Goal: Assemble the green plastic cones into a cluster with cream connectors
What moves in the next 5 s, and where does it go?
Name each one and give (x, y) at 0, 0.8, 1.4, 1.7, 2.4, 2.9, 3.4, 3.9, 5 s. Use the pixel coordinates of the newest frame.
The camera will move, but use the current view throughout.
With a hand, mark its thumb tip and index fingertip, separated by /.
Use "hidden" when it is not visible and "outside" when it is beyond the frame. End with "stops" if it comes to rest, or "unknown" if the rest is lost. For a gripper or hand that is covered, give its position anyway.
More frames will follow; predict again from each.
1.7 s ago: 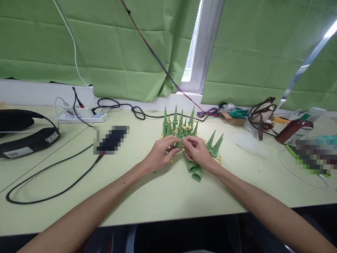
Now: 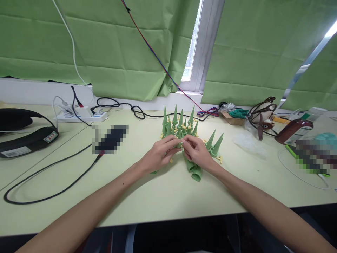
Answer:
green plastic cone: (179, 145) (176, 143) (178, 142) (178, 142) (177, 138) (175, 139) (174, 139) (169, 139) (169, 140)
cream plastic connector: hidden hidden hidden hidden (182, 139) (178, 147) (176, 148) (173, 145) (175, 144)
left hand: (178, 149)/(183, 147) (181, 143)/(177, 144) (181, 145)/(178, 146) (181, 144)/(178, 144) (182, 137)/(178, 141) (179, 139)/(174, 147) (179, 140)/(173, 147) (171, 136)/(166, 144) (172, 140)/(165, 146)
right hand: (181, 140)/(183, 148) (182, 142)/(183, 149) (182, 139)/(185, 148) (183, 139)/(185, 148) (182, 142)/(184, 144) (176, 151)/(182, 152) (174, 152)/(180, 154) (174, 151)/(177, 151) (173, 160)/(175, 164)

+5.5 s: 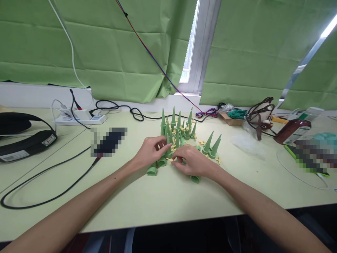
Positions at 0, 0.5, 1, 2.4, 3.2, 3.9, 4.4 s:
cream plastic connector: (170, 160) (174, 152) (174, 150) (174, 148) (175, 150) (175, 147) (175, 143)
right hand: (175, 162)/(176, 165) (177, 154)/(177, 155) (178, 153)/(178, 153) (179, 147)/(177, 149) (181, 145)/(179, 147) (181, 143)/(179, 143) (182, 142)/(179, 144)

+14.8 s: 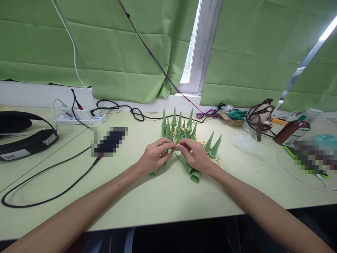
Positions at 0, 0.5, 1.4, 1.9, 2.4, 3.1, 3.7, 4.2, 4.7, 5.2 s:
right hand: (179, 146)/(178, 150) (179, 145)/(180, 153) (178, 146)/(177, 149) (178, 146)/(179, 150) (179, 146)/(181, 153) (179, 145)/(188, 154) stops

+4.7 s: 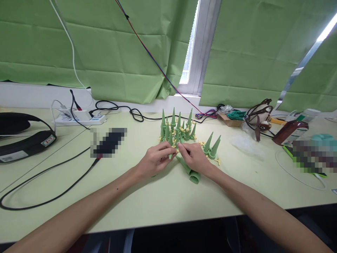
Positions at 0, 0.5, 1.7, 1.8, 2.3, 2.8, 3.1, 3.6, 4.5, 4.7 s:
green plastic cone: (170, 156) (170, 155) (169, 151) stops
left hand: (173, 155)/(179, 154) (173, 155)/(178, 154) (174, 154)/(175, 153) (173, 153)/(173, 151) (173, 154)/(173, 152) (175, 155)/(172, 155) (174, 155)/(170, 156) (175, 154)/(170, 154) (167, 143)/(171, 149) (161, 138)/(165, 143)
right hand: (178, 145)/(188, 156) (177, 144)/(188, 155) (180, 141)/(192, 152) (181, 140)/(192, 152) (178, 144)/(187, 154) (178, 145)/(184, 154) (178, 145)/(184, 155) (177, 146)/(180, 153) (168, 153)/(171, 156) (167, 152)/(170, 156)

